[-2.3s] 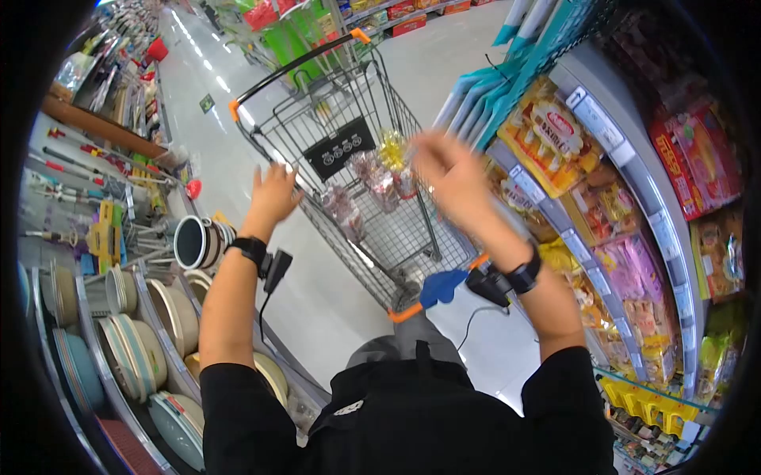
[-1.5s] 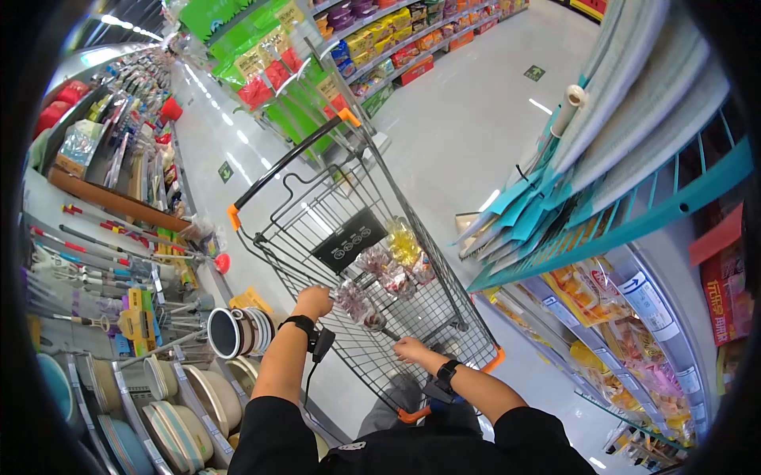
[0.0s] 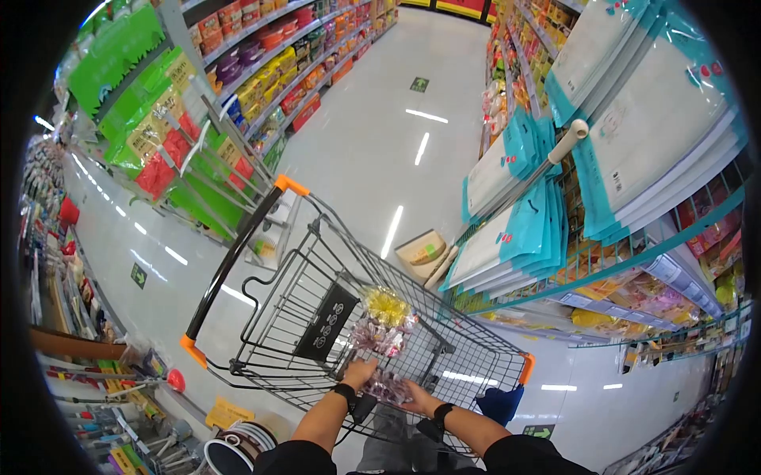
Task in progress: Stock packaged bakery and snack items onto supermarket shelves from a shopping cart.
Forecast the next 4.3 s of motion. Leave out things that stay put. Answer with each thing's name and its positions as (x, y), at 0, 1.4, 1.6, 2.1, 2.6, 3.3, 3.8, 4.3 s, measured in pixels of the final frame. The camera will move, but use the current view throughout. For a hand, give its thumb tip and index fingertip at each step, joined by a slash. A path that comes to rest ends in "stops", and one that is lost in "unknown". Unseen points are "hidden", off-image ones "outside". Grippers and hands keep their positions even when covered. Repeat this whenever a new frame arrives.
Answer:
maroon bag of chocolate pies: (386, 387) outside outside (619, 461) (622, 439) (672, 416) (725, 303) (708, 195)
left hand: (376, 360)/(360, 361) outside outside outside/(607, 460) (621, 446)/(621, 413) (636, 449)/(689, 420) unknown
right hand: (400, 387)/(396, 384) (635, 472)/(669, 436) (644, 471)/(675, 441) (636, 453)/(646, 416) (635, 439)/(637, 418) (665, 405)/(692, 399) (717, 290)/(740, 274) (714, 216)/(722, 195)

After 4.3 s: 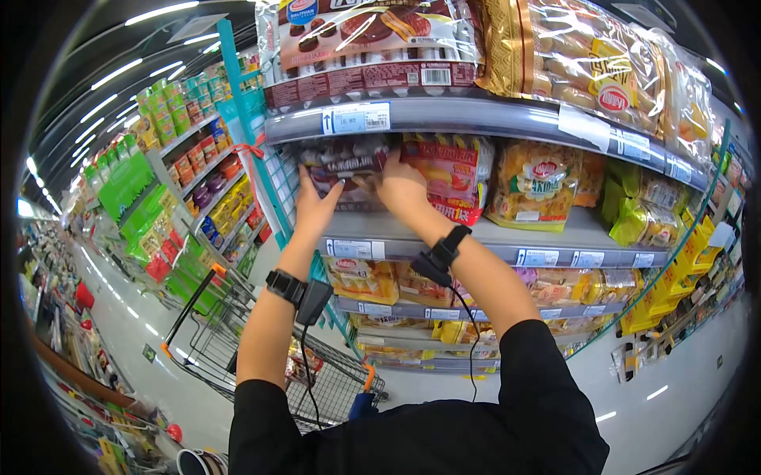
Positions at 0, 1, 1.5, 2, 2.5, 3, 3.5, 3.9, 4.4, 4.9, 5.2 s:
wire shopping cart with orange corners: (285, 374) (285, 374) (285, 374) (285, 374) (285, 374) (285, 374) (232, 370) (253, 376) (254, 388) (284, 424) (302, 444)
maroon bag of chocolate pies: (347, 172) (364, 165) (357, 162) (360, 163) (362, 157) (355, 160) stops
left hand: (338, 184)/(303, 162) (379, 179)/(321, 157) (372, 175)/(342, 169) (376, 168)/(349, 163) (364, 171)/(337, 159) (369, 182)/(349, 168) (335, 350)/(327, 328) (295, 432)/(287, 425) (308, 443)/(297, 438) outside/(335, 466) outside
right hand: (376, 178)/(398, 150) (407, 163)/(409, 161) (387, 132)/(388, 119) (390, 145)/(394, 124) (406, 153)/(403, 142) (359, 272)/(332, 251) (193, 425)/(174, 471) (208, 413)/(195, 400) (343, 443)/(359, 436) (383, 474)/(389, 462) outside/(407, 470)

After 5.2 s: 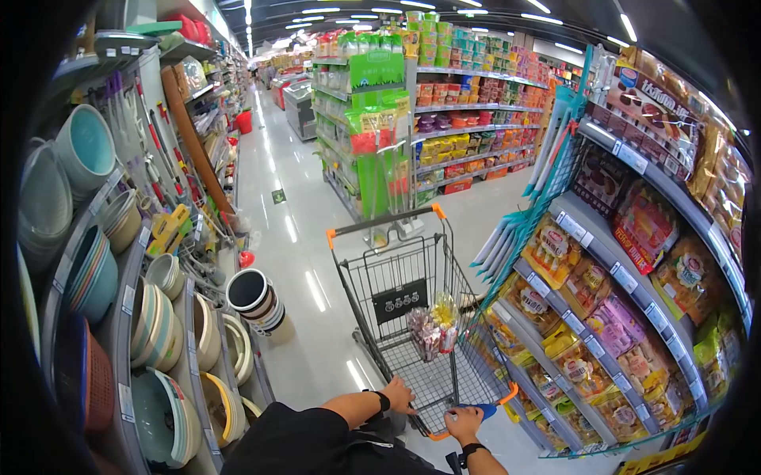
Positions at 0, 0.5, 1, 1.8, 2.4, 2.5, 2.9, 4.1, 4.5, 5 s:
wire shopping cart with orange corners: (416, 330) (427, 355) (437, 360) (428, 353) stops
maroon bag of chocolate pies: (424, 335) (424, 335) (424, 335) (424, 335) (424, 335) (424, 335) (424, 335) (424, 335) (445, 302) (449, 309)
left hand: (414, 413)/(411, 398) (429, 443)/(428, 432) outside unknown
right hand: (445, 417)/(451, 415) (471, 435)/(475, 434) (489, 437)/(492, 437) (480, 434)/(482, 435) (485, 431)/(488, 433) (485, 431)/(487, 434) (487, 429)/(490, 432) (449, 353)/(460, 346) (440, 362)/(458, 351) (449, 351)/(459, 345)

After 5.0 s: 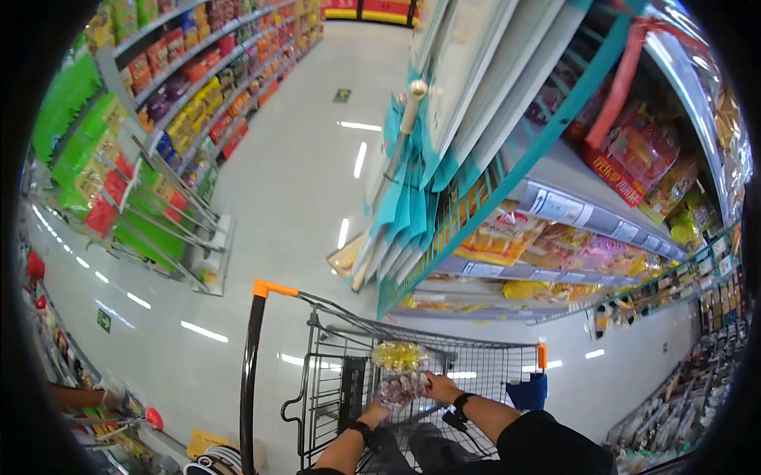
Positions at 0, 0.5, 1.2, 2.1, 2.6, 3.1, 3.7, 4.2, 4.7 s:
maroon bag of chocolate pies: (402, 389) (437, 405) outside outside outside outside hidden outside (535, 441)
left hand: (389, 407)/(386, 397) (436, 434)/(414, 425) outside unknown
right hand: (424, 392)/(424, 373) (486, 424)/(482, 403) unknown

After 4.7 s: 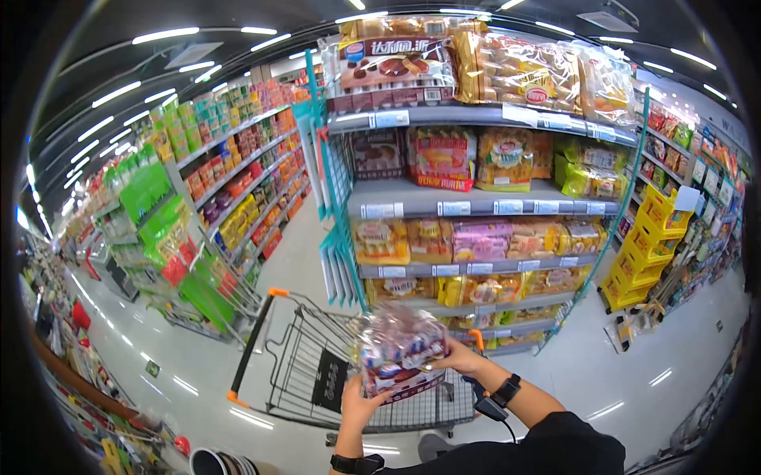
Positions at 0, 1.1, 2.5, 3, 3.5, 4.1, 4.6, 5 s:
maroon bag of chocolate pies: (402, 354) (387, 165) (373, 161) stops
left hand: (389, 392)/(369, 377) (365, 187)/(342, 159) (365, 185)/(352, 170) (376, 313)/(377, 297) unknown
right hand: (429, 366)/(422, 338) (404, 173)/(410, 160) (382, 178)/(402, 168) (401, 299)/(401, 283) unknown

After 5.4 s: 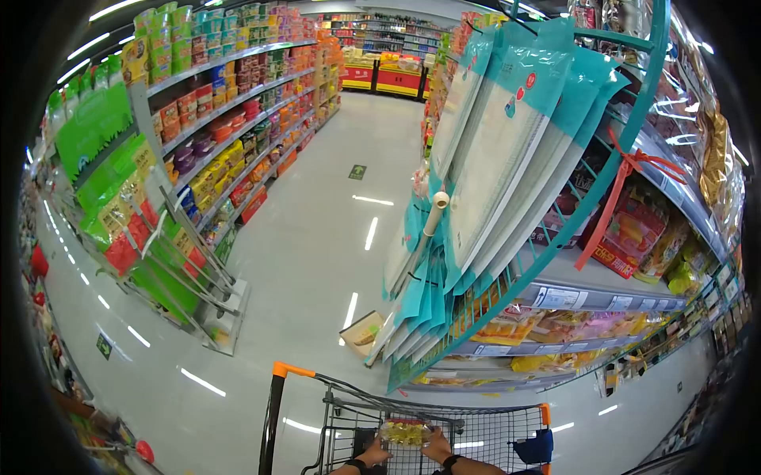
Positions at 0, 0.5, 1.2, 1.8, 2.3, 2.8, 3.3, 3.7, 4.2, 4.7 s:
red and pink bag of pies with gold top: (405, 433) (403, 432) (405, 439) outside outside outside outside outside outside outside
left hand: (394, 453)/(384, 435) (394, 452)/(376, 432) (395, 447)/(383, 428) outside outside unknown
right hand: (419, 447)/(437, 427) (413, 443)/(423, 427) (409, 455)/(416, 440) outside outside unknown

